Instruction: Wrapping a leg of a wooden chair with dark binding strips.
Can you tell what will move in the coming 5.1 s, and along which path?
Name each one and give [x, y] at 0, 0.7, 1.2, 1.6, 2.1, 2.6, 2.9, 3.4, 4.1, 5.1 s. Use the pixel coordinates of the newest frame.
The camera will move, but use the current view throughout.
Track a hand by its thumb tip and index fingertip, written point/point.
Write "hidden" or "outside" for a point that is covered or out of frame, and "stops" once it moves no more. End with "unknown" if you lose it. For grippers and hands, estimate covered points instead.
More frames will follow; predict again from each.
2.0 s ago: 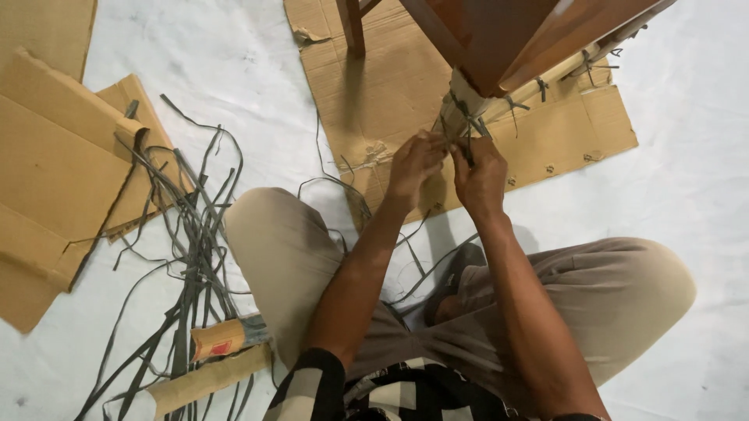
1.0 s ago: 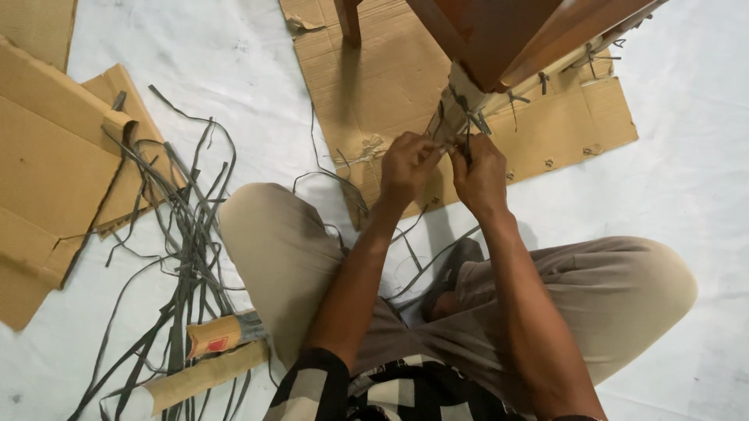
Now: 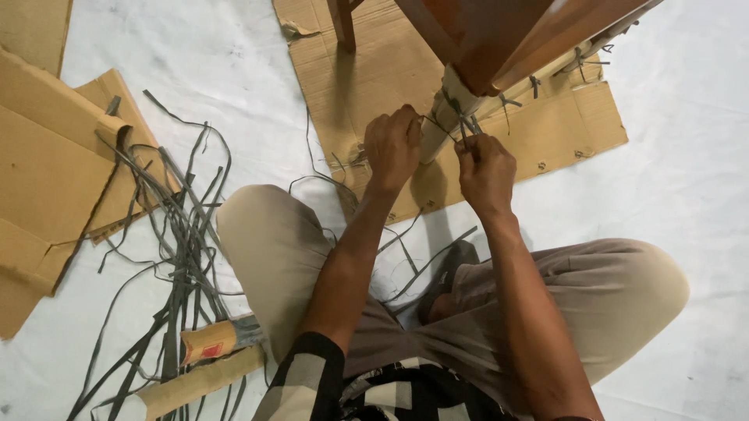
left hand: [414, 120]/[414, 123] [422, 162]/[429, 159] [437, 152]/[435, 151] [434, 144]/[435, 146] [435, 139]/[438, 141] [437, 139]/[436, 141] [431, 140]/[431, 138] [433, 143]/[432, 140] [434, 122]/[437, 124] [408, 146]/[407, 145]
right hand: [463, 146]/[464, 148] [442, 149]/[440, 149] [438, 149]/[442, 144] [441, 153]/[440, 150] [441, 150]/[438, 153] [442, 150]/[442, 144] [443, 152]/[437, 144] [436, 155]/[435, 146] [446, 157]/[443, 160] [424, 180]/[429, 182]

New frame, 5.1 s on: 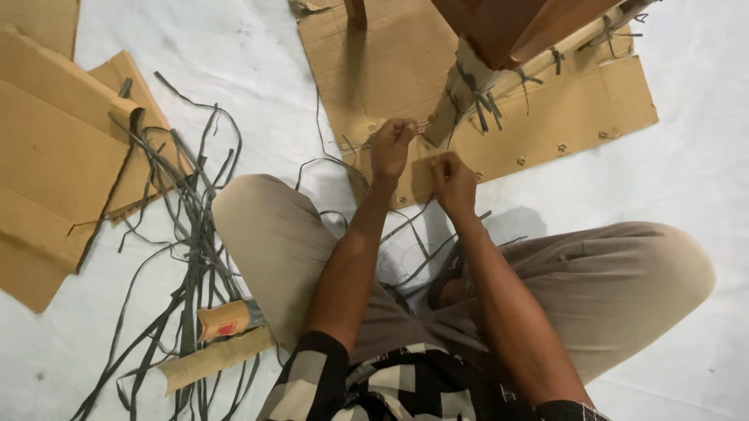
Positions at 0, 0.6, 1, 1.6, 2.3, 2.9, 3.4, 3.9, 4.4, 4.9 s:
dark binding strip: [419, 240] [413, 227] [410, 221] [407, 224] [425, 192] [458, 135] [469, 112] [458, 111] [448, 149] [440, 160]
left hand: [415, 126]/[415, 125] [392, 147]/[390, 144] [374, 160]/[373, 158] [385, 172]/[383, 182] [424, 170]/[423, 170] [423, 138]/[427, 131] [436, 108]/[454, 88] [431, 103]/[426, 103] [423, 132]/[423, 127] [434, 146]/[431, 143]
right hand: [432, 162]/[437, 164] [410, 231]/[402, 212] [411, 219]/[406, 203] [406, 199]/[402, 192] [438, 173]/[437, 183] [523, 119]/[516, 119] [471, 105]/[463, 100] [473, 99]/[474, 106] [476, 126]/[472, 134] [456, 148]/[454, 148]

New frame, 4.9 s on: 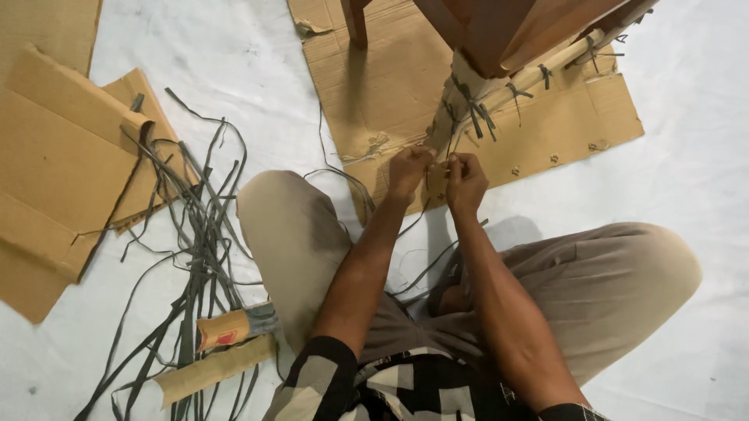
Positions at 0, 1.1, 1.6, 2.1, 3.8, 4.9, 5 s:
dark binding strip: [439, 163] [447, 151] [445, 142] [440, 140] [436, 128] [442, 125] [443, 125]
left hand: [433, 153]/[430, 152] [445, 156]/[439, 153] [439, 156]/[441, 148] [428, 151]/[432, 146] [430, 144]/[430, 143] [418, 125]/[424, 121] [420, 130]/[425, 127]
right hand: [454, 155]/[452, 155] [456, 148]/[456, 150] [456, 142]/[452, 146] [446, 147]/[444, 143] [453, 145]/[450, 143] [452, 143]/[448, 135] [450, 142]/[448, 131]

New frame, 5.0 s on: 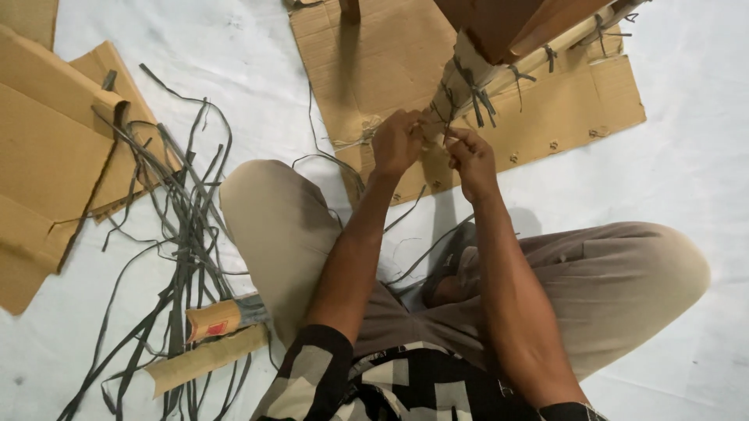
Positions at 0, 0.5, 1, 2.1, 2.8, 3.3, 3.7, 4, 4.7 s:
left hand: [419, 129]/[424, 126] [427, 142]/[433, 138] [440, 130]/[438, 132] [438, 126]/[435, 133] [436, 138]/[443, 129] [429, 126]/[430, 121] [427, 114]/[431, 110] [430, 115]/[434, 110] [441, 122]/[443, 115]
right hand: [450, 143]/[448, 131] [446, 140]/[442, 131] [446, 136]/[447, 134] [451, 137]/[446, 134] [449, 138]/[440, 140] [449, 141]/[447, 141] [453, 146]/[451, 150] [447, 150]/[446, 156] [439, 157]/[443, 163]

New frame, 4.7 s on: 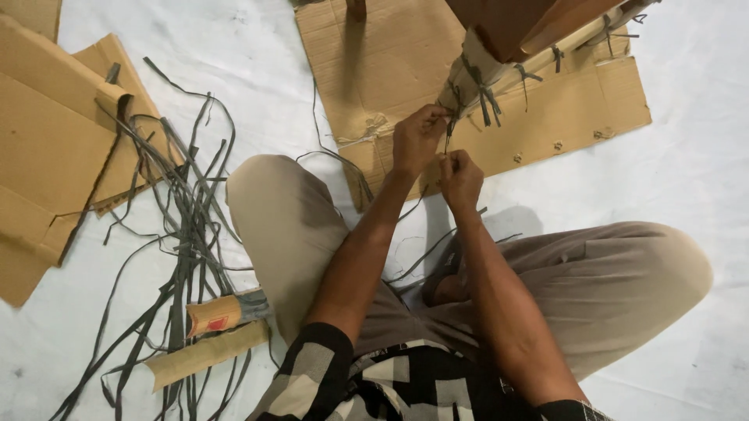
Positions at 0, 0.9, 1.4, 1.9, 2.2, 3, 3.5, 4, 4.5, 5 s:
dark binding strip: [412, 208] [412, 208] [412, 208] [412, 208] [415, 206] [438, 175] [448, 158] [476, 167] [479, 150] [478, 153]
left hand: [446, 122]/[449, 115] [410, 139]/[414, 130] [416, 157]/[414, 152] [418, 162]/[417, 163] [412, 158]/[411, 158] [429, 175]/[428, 180] [436, 174]/[435, 176] [432, 175]/[432, 178] [426, 139]/[430, 119] [430, 138]/[441, 121]
right hand: [443, 157]/[447, 164] [393, 237]/[390, 230] [418, 189]/[424, 187] [419, 187]/[422, 184] [399, 228]/[400, 222] [450, 174]/[452, 171] [450, 163]/[452, 164] [485, 155]/[486, 161] [479, 139]/[476, 146] [462, 138]/[461, 143]

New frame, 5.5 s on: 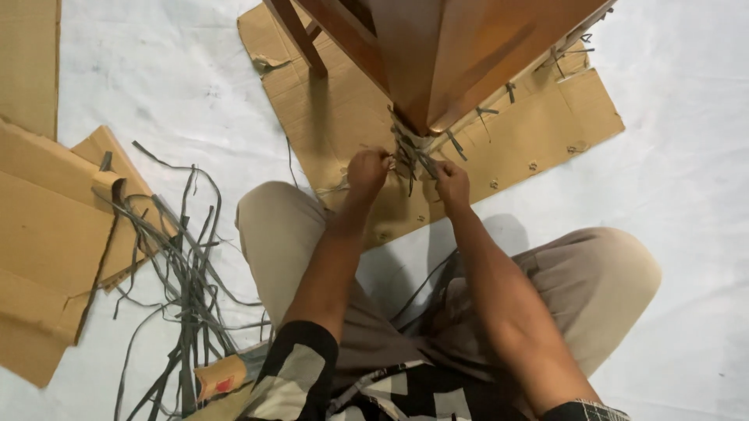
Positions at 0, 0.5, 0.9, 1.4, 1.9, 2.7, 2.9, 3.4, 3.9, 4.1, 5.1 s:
left hand: [388, 162]/[389, 158] [400, 159]/[399, 159] [408, 167]/[408, 165] [413, 172]/[412, 173] [414, 177]/[414, 175] [413, 183]/[410, 181] [402, 183]/[407, 179] [408, 178]/[409, 175] [403, 166]/[409, 168] [401, 168]/[409, 172] [406, 178]/[405, 176]
right hand: [436, 167]/[432, 167] [430, 175]/[428, 173] [423, 181]/[423, 181] [423, 185]/[424, 185] [412, 195]/[411, 197] [421, 173]/[421, 173] [423, 176]/[423, 175] [419, 181]/[418, 181] [421, 178]/[423, 183] [426, 176]/[425, 174] [422, 182]/[424, 181]

